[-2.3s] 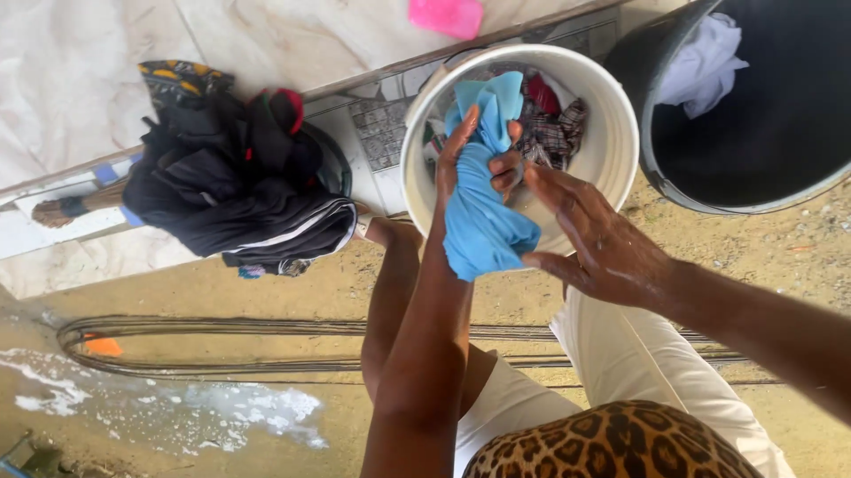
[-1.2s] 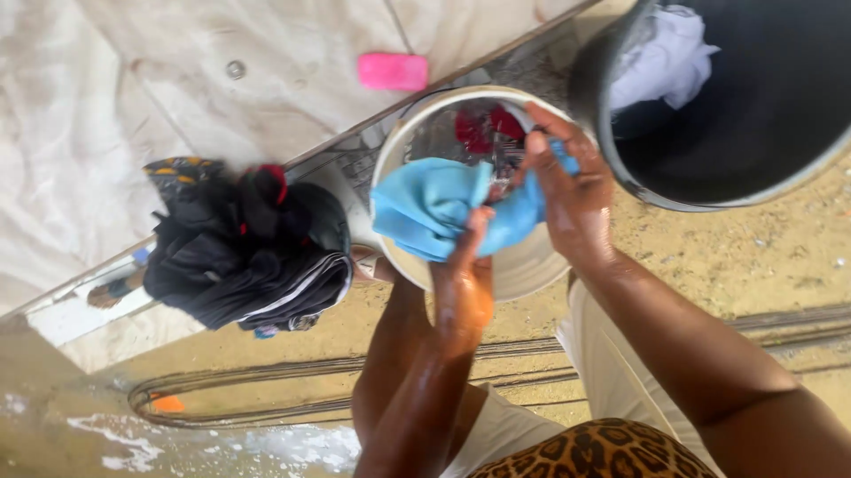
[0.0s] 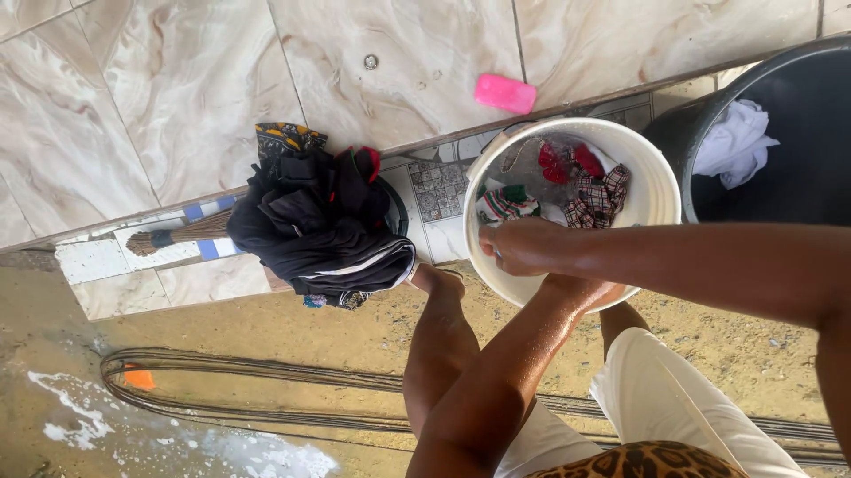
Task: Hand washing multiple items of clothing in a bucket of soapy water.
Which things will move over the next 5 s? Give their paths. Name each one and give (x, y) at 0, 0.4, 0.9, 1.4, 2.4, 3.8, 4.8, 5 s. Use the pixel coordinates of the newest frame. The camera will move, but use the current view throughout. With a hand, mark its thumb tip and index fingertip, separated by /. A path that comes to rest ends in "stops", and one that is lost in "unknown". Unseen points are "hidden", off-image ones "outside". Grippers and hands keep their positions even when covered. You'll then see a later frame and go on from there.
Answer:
light blue garment: hidden (633, 230) (615, 208) (561, 279) (571, 315) (555, 313) (583, 314) (573, 277)
left hand: (601, 259)/(595, 233) (535, 262)/(533, 246) (584, 227)/(580, 216) (584, 236)/(579, 228) (581, 248)/(569, 241) (578, 251)/(566, 234) (583, 227)/(569, 217) (580, 218)/(566, 215)
right hand: (502, 257)/(492, 249) (489, 256)/(487, 249) (486, 289)/(474, 288) (611, 186)/(558, 176) (536, 214)/(518, 206) (503, 202)/(507, 208) (552, 209)/(553, 195) (616, 394)/(640, 355)

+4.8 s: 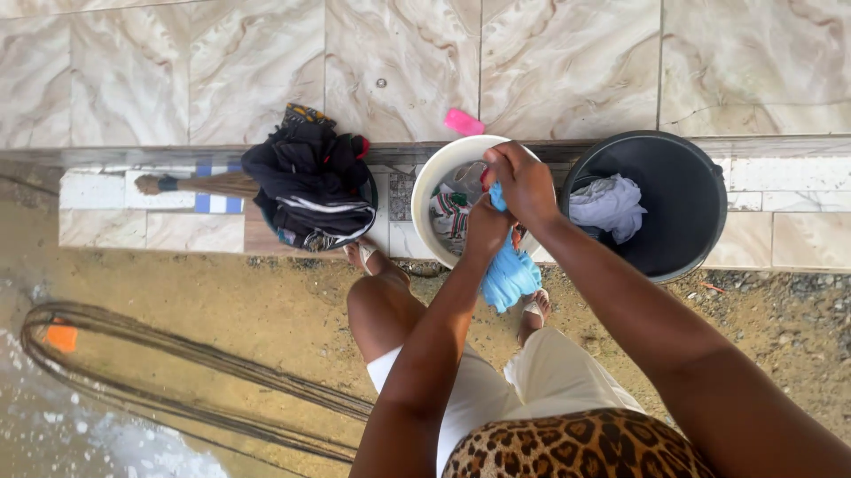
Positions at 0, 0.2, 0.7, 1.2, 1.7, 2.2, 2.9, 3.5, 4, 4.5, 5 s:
light blue garment: (508, 266) (505, 219) (512, 227) (461, 227) (510, 228) (539, 310) (560, 273) (482, 232) (615, 220) (610, 191) (560, 142)
left hand: (517, 206)/(510, 203) (507, 159)/(501, 165) (480, 135)/(499, 130) (439, 146)/(466, 148) (542, 198)/(543, 205) (574, 308)/(559, 264) (613, 274)/(626, 260) (582, 292)/(594, 273) (588, 188)/(578, 178) (507, 201)/(508, 197) (438, 168)/(446, 165)
right hand: (493, 158)/(496, 156) (511, 258)/(522, 199) (551, 271)/(501, 256) (461, 348)/(471, 275) (492, 353)/(443, 383) (576, 204)/(578, 137) (500, 247)/(484, 241) (478, 233)/(462, 221) (624, 185)/(636, 162) (590, 192)/(593, 180) (467, 183)/(458, 164)

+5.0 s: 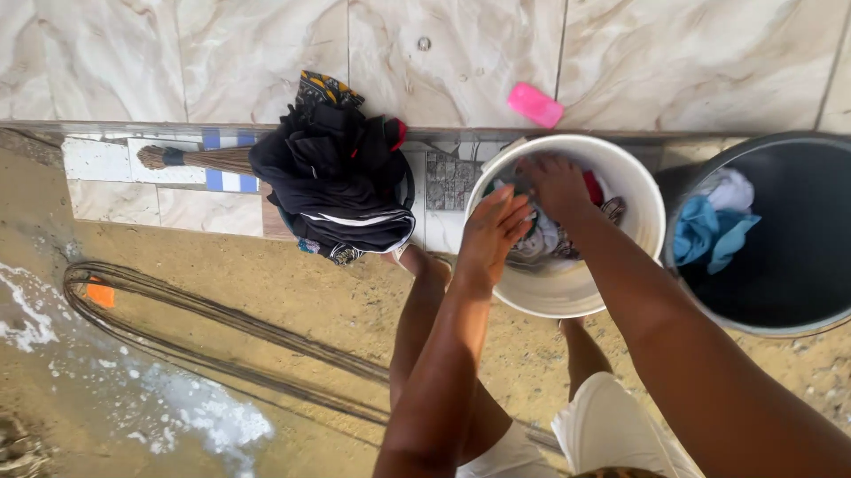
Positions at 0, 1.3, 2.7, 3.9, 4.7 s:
beige plaid garment with red trim: (601, 216) (547, 216) (556, 218) (586, 245) (594, 202)
left hand: (504, 197)/(513, 186) (513, 195)/(553, 218) (510, 225)/(500, 220) (555, 237)/(570, 199) (497, 184)/(512, 195)
right hand: (533, 190)/(523, 166) (530, 255)/(539, 214) (613, 209)/(613, 197) (673, 235)/(663, 227) (734, 199)/(724, 197)

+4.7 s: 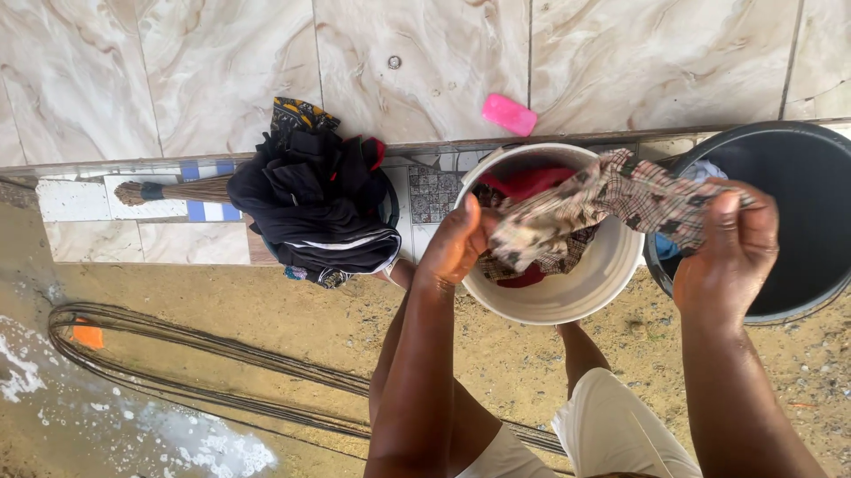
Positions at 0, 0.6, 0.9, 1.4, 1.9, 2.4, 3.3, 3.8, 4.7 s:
beige plaid garment with red trim: (578, 210) (540, 229) (524, 247) (535, 228) (527, 221) (523, 231) (595, 293) (662, 336) (568, 291)
left hand: (481, 196)/(497, 204) (535, 247)/(532, 231) (509, 255)/(516, 226) (510, 183)/(541, 206) (523, 210)/(527, 195) (494, 218)/(499, 209) (502, 209)/(499, 213) (485, 262)/(514, 240) (547, 267)/(532, 237)
right hand: (715, 198)/(705, 196) (568, 242)/(562, 221) (548, 256)/(540, 233) (513, 285)/(518, 253) (518, 242)/(522, 215) (556, 254)/(541, 241) (796, 377)/(791, 373) outside (593, 237)/(574, 221)

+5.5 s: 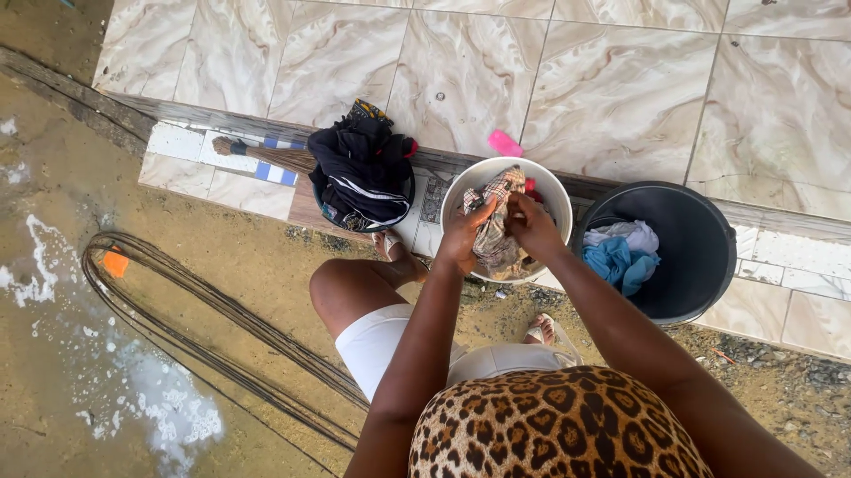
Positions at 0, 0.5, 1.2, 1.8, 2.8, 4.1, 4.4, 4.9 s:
beige plaid garment with red trim: (499, 223) (502, 219) (517, 207) (500, 218) (493, 216) (484, 250) (493, 259) (496, 221)
left hand: (492, 202)/(497, 197) (499, 201)/(509, 194) (524, 213)/(536, 212) (442, 203)/(440, 205) (457, 202)/(456, 186) (487, 236)/(479, 238) (485, 237)/(477, 237) (476, 233)/(470, 230)
right hand: (510, 214)/(506, 201) (507, 201)/(503, 194) (516, 176)/(496, 174) (589, 170)/(596, 164) (504, 188)/(488, 170) (509, 272)/(513, 250) (507, 256)/(507, 245) (533, 223)/(527, 208)

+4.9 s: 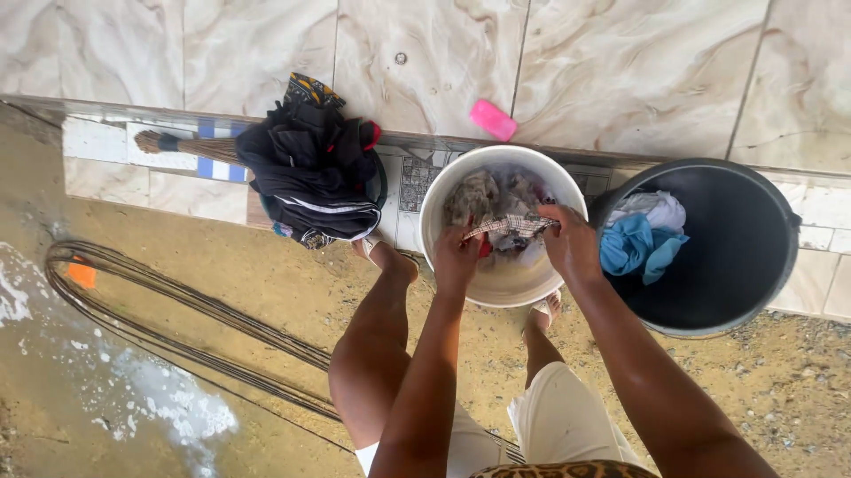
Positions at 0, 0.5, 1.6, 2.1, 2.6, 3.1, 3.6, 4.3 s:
beige plaid garment with red trim: (503, 223) (501, 267) (492, 235) (521, 213) (507, 230) (536, 246) (523, 247) (493, 252)
left hand: (479, 239)/(471, 233) (507, 272)/(486, 256) (473, 240)/(462, 220) (487, 193)/(486, 185) (485, 204)/(503, 230) (509, 209)/(533, 218) (489, 198)/(526, 202) (496, 208)/(531, 213)
right hand: (552, 228)/(543, 207) (514, 275)/(490, 256) (535, 238)/(515, 228) (529, 231)/(534, 230) (502, 277)/(524, 249) (538, 291)/(590, 254) (576, 307)/(562, 292) (508, 332)/(534, 264)

